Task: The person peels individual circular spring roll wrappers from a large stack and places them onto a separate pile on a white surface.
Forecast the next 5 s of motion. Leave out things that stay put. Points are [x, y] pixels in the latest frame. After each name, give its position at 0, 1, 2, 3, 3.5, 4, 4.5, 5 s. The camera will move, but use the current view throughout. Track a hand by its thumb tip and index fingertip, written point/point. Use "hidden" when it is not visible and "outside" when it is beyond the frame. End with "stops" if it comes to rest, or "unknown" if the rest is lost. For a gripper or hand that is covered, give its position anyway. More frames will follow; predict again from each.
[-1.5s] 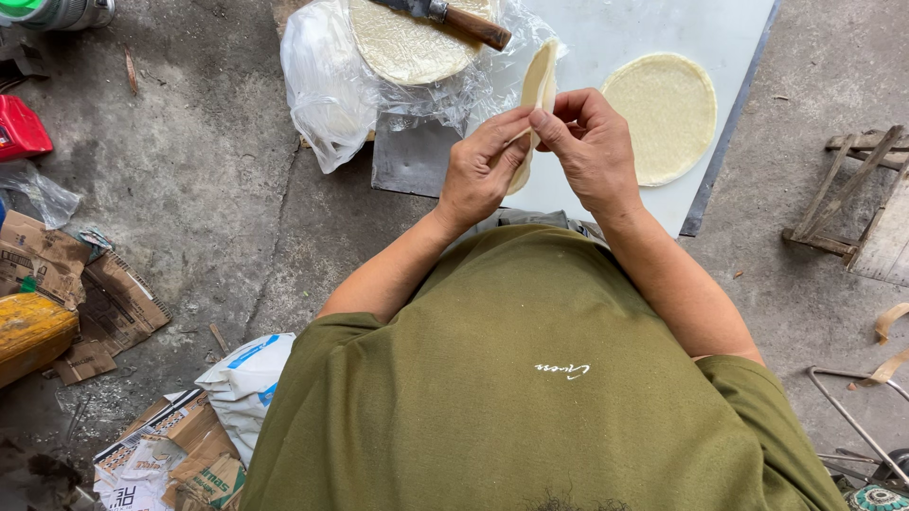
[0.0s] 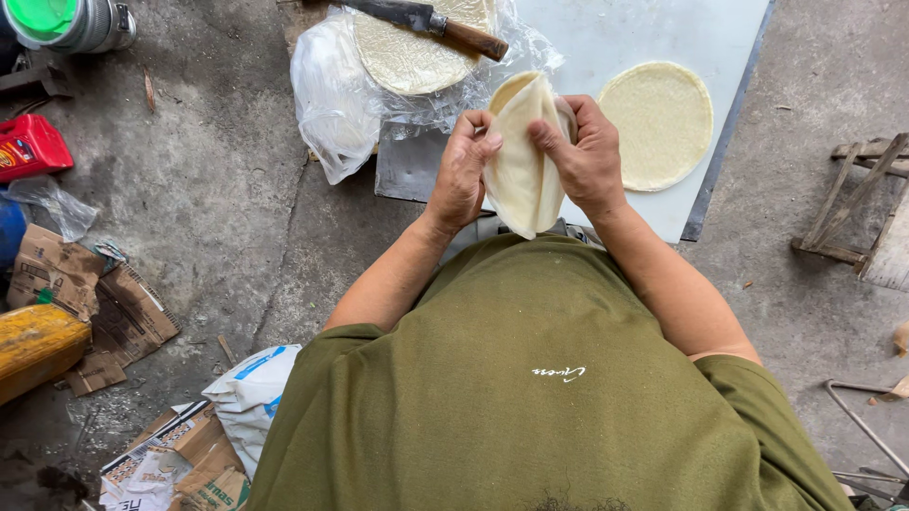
thin bunch of round spring roll wrappers: [517, 153] [523, 167] [478, 131] [473, 146] [475, 150] [475, 151] [481, 148] [494, 129]
round pale spring roll wrapper: hidden [587, 133] [580, 132] [625, 121] stops
left hand: [499, 134]/[499, 127] [513, 151]/[532, 138] [437, 114]/[452, 103] [433, 139]/[439, 126] [434, 161]/[435, 150] [435, 161]/[436, 151] [434, 154]/[451, 151] [452, 161]/[467, 163]
right hand: [535, 127]/[542, 113] [598, 94]/[595, 93] [621, 108]/[612, 110] [652, 129]/[676, 98] [652, 149]/[687, 101] [666, 146]/[696, 116] [626, 133]/[645, 111] [468, 190]/[480, 167]

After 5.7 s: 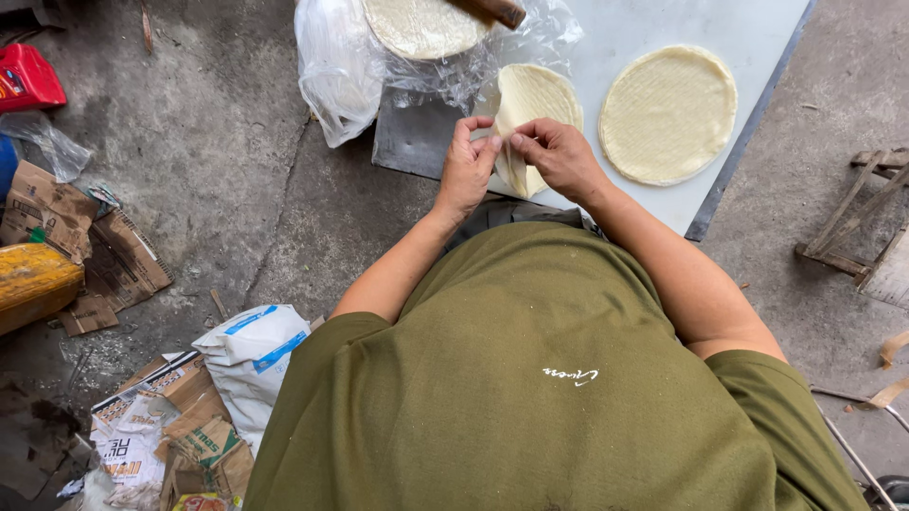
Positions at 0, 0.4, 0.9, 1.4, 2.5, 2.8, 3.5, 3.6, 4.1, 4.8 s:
thin bunch of round spring roll wrappers: [535, 114] [537, 108] [532, 109] [525, 153] [528, 148] [529, 139] [541, 115] [537, 133] [545, 117] [525, 100]
round pale spring roll wrapper: hidden hidden hidden hidden hidden [563, 114] [563, 114] [567, 123] [583, 102] [642, 96]
left hand: [504, 142]/[492, 125] [503, 148]/[488, 100] [514, 138]/[499, 101] [510, 144]/[512, 124] [525, 119]/[508, 128] [532, 129]/[528, 119] [540, 133]/[532, 115] [540, 123]/[533, 118] [549, 129]/[543, 105] [470, 83]/[485, 91]
right hand: [515, 139]/[512, 142] [520, 134]/[518, 131] [517, 129]/[523, 125] [528, 114]/[534, 113] [553, 107]/[559, 104] [542, 117]/[552, 100] [540, 112]/[555, 97] [553, 105]/[562, 100] [552, 113]/[572, 82] [692, 77]/[683, 83]

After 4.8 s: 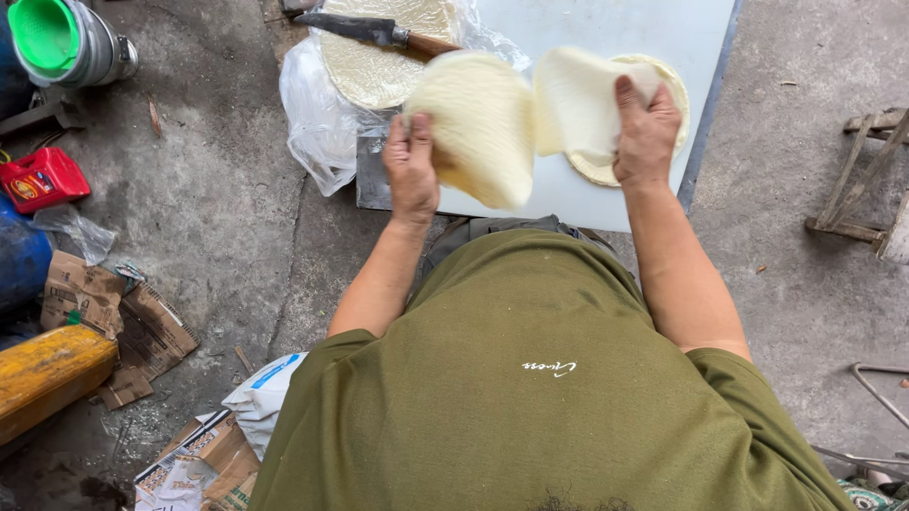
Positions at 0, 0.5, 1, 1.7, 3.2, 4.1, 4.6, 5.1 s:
thin bunch of round spring roll wrappers: [473, 128] [450, 144] [457, 144] [458, 143] [483, 133] [496, 119] [512, 140] [502, 147]
round pale spring roll wrapper: [588, 105] [629, 129] [627, 133] [613, 127] [627, 116] stops
left hand: [420, 120]/[435, 125] [425, 124]/[432, 119] [433, 121]/[441, 119] [435, 123]/[444, 117] [465, 110]/[476, 107] [504, 140]/[507, 143] [509, 151]/[504, 153] [504, 122]/[508, 113]
right hand: [626, 81]/[622, 88] [676, 115]/[687, 104] [659, 136]/[693, 113] [634, 87]/[640, 65] [538, 142]/[542, 113] [508, 159]/[514, 145] [523, 131]/[532, 128] [520, 146]/[526, 145]

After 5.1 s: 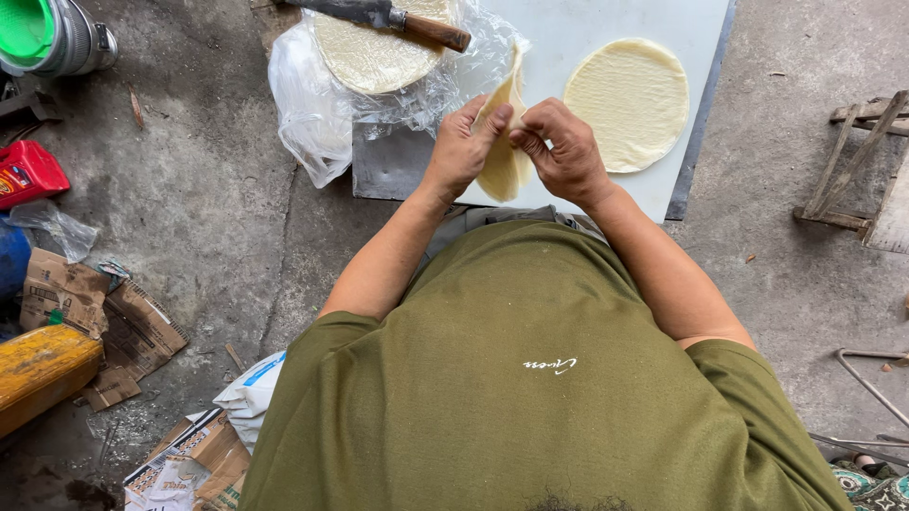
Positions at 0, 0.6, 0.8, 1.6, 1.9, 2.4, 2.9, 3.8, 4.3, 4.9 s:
thin bunch of round spring roll wrappers: [501, 135] [514, 134] [521, 141] [502, 138] [490, 139] [483, 141] [478, 137] [515, 116] stops
round pale spring roll wrapper: hidden [567, 116] [561, 128] [591, 130] [609, 115] [615, 114] stops
left hand: [503, 109]/[507, 100] [495, 123]/[510, 114] [501, 126]/[507, 114] [472, 115]/[478, 118] [451, 117]/[451, 120] [458, 119]/[464, 122] [457, 107]/[467, 112] [513, 134]/[515, 131] [516, 141]/[519, 132] [517, 147]/[518, 141]
right hand: [519, 134]/[525, 133] [568, 97]/[571, 101] [544, 125]/[555, 120] [631, 101]/[634, 107] [651, 91]/[656, 103] [657, 115]/[669, 112] [655, 104]/[683, 92] [527, 123]/[525, 120] [514, 147]/[523, 131] [524, 142]/[527, 143]

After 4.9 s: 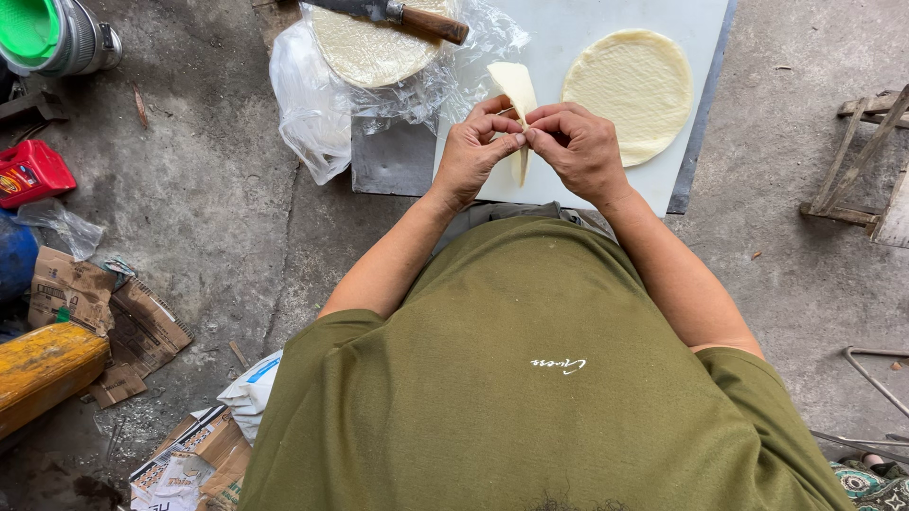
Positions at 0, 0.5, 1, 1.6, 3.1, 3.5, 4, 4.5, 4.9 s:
thin bunch of round spring roll wrappers: [518, 114] [520, 112] [518, 118] [527, 122] [508, 126] [522, 129] [517, 122] [477, 119] [475, 123]
round pale spring roll wrapper: hidden hidden hidden hidden [567, 121] [553, 126] [575, 99] [579, 106] [604, 103]
left hand: [522, 139]/[523, 133] [522, 135]/[519, 129] [526, 137]/[522, 133] [521, 136]/[515, 137] [511, 114]/[519, 121] [533, 124]/[526, 117] [499, 123]/[504, 121] [430, 113]/[437, 109] [419, 113]/[424, 112]
right hand: [529, 133]/[532, 134] [524, 136]/[535, 140] [527, 126]/[534, 126] [540, 107]/[545, 107] [574, 121]/[581, 96] [552, 97]/[556, 98] [562, 97]/[560, 87] [614, 76]/[604, 81] [650, 74]/[650, 82]

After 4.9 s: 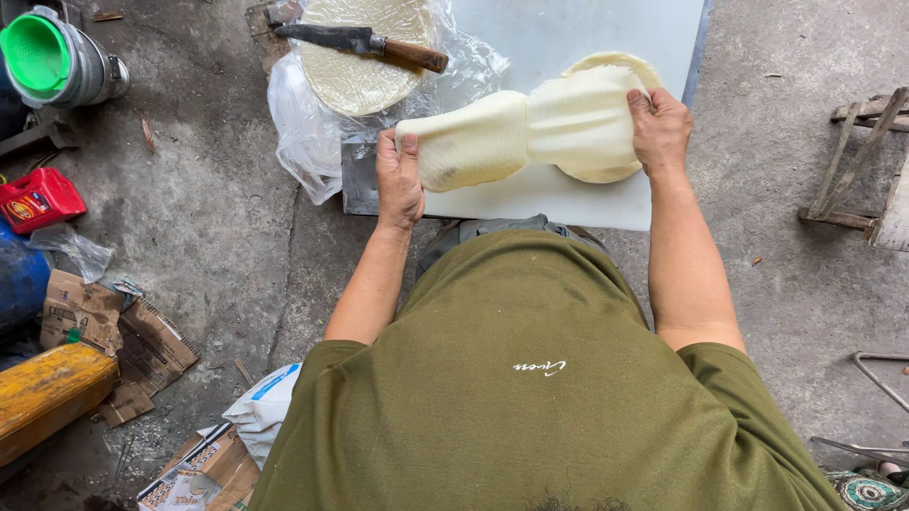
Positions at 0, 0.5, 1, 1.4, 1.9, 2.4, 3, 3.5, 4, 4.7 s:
thin bunch of round spring roll wrappers: [463, 142] [426, 143] [433, 139] [454, 142] [476, 117] [509, 122] [509, 138] [506, 146] [494, 124] [522, 152]
round pale spring roll wrapper: [587, 118] [603, 119] stops
left hand: [409, 135]/[414, 134] [383, 132]/[387, 130] [395, 128]/[401, 127] [426, 134]/[432, 135] [484, 150]/[482, 142] [510, 149]/[510, 141] [507, 150]/[507, 141] [502, 130]/[504, 123] [477, 117]/[479, 118] [534, 143]/[527, 110]
right hand: [630, 89]/[631, 95] [638, 114]/[667, 94] [640, 124]/[672, 85] [633, 126]/[658, 83] [563, 114]/[560, 99] [520, 142]/[518, 132] [527, 143]/[523, 144] [531, 146]/[528, 142] [568, 117]/[559, 110] [546, 142]/[547, 106]

